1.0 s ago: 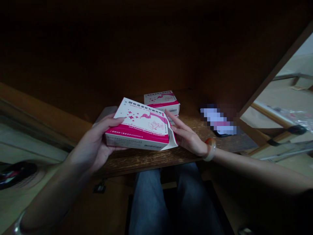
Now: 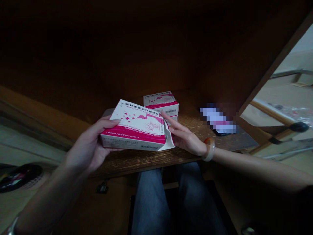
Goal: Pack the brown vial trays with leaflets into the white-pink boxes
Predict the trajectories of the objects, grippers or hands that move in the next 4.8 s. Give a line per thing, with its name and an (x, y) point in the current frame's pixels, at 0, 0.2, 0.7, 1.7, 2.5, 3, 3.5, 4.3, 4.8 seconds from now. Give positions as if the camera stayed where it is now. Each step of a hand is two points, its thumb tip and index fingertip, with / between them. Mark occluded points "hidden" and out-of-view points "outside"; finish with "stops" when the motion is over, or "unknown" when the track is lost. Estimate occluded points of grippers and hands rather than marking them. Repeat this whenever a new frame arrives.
white-pink medicine box: (136, 126) (136, 123) (142, 124) (131, 122) (97, 114) (114, 118) (125, 118) (116, 119) (116, 119)
brown vial tray: hidden hidden hidden (160, 139) (168, 124) (168, 125) (167, 126) (162, 134) (166, 138)
right hand: (166, 129)/(161, 113) (167, 128)/(161, 111) (169, 122)/(157, 127) (165, 133)/(156, 142) (171, 119)/(165, 127) (173, 119)/(165, 128) (171, 120)/(164, 129) (164, 129)/(160, 131) (172, 121)/(174, 124)

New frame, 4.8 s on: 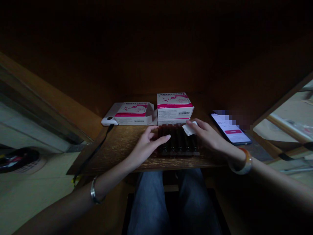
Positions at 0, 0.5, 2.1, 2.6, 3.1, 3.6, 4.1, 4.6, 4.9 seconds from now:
white-pink medicine box: (175, 105) (175, 105) (174, 105) (177, 94) (178, 81) (175, 90) (163, 90) (155, 99) (161, 95)
brown vial tray: (178, 140) (179, 142) (180, 146) stops
folded white leaflet: (190, 128) hidden (201, 127) stops
left hand: (169, 136)/(163, 129) (170, 139)/(166, 135) (160, 99)/(168, 102) (162, 101)/(163, 88) (161, 84)/(149, 71) (157, 88)/(150, 78) (143, 81)/(147, 80) (137, 79)/(140, 90) (152, 68)/(148, 64)

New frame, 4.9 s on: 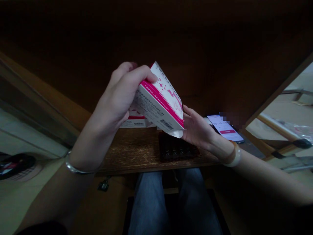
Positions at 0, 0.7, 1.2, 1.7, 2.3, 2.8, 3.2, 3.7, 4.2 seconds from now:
white-pink medicine box: (159, 99) (156, 89) (111, 89) (128, 108) (130, 110) stops
brown vial tray: hidden (190, 122) (195, 96) (195, 97) (187, 103) (179, 126) (180, 132) (179, 137) (179, 138)
folded white leaflet: hidden hidden (209, 99) (209, 100) (201, 105) (195, 114) (191, 121) (187, 127) (186, 127)
left hand: (151, 76)/(148, 72) (136, 53)/(139, 53) (88, 86)/(93, 82) (115, 107)/(118, 102) unknown
right hand: (183, 104)/(168, 111) (183, 103)/(172, 109) (200, 87)/(198, 92) (200, 90)/(198, 91) (190, 96)/(186, 100) unknown

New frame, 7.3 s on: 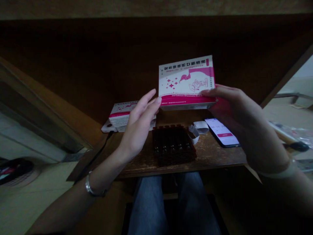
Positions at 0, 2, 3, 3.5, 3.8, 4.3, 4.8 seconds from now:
white-pink medicine box: (187, 83) (180, 79) (175, 74) (150, 90) (141, 96) (129, 104) (129, 105)
brown vial tray: hidden hidden (190, 101) (191, 97) (191, 98) (191, 96) (179, 105)
folded white leaflet: hidden hidden (196, 101) (202, 99) (202, 101) (204, 97) (196, 107)
left hand: (160, 99)/(159, 88) (181, 50)/(172, 73) (167, 51)/(165, 62) unknown
right hand: (199, 93)/(194, 87) (202, 95)/(180, 97) (192, 91)/(188, 94) (196, 90)/(194, 95) (197, 91)/(195, 96) (198, 90)/(195, 92) (186, 101)/(182, 100)

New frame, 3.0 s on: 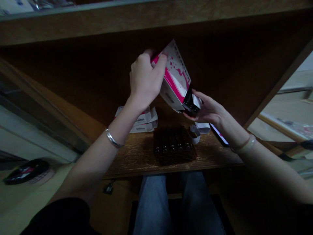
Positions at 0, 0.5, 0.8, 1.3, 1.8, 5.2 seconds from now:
white-pink medicine box: (172, 77) (151, 93) (142, 99) (132, 106) (131, 108) (131, 108)
brown vial tray: (190, 101) (192, 97) (192, 98) (191, 96) (178, 106) (174, 130)
folded white leaflet: (197, 101) (203, 98) (203, 100) (204, 97) (195, 107) (191, 120)
right hand: (192, 91)/(189, 95) (196, 90)/(195, 95) (198, 91)/(195, 96) (198, 90)/(194, 92) (186, 102)/(182, 101) (198, 138)/(191, 131)

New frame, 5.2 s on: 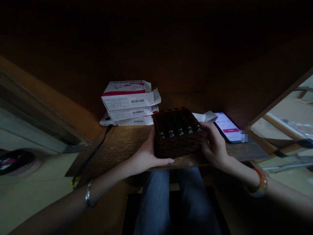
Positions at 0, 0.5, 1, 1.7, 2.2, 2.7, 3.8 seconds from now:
right hand: (202, 134)/(195, 126) (186, 159)/(184, 130) (187, 159)/(184, 127) (188, 155)/(187, 124) (189, 152)/(187, 123) (191, 149)/(187, 122) (199, 142)/(189, 124)

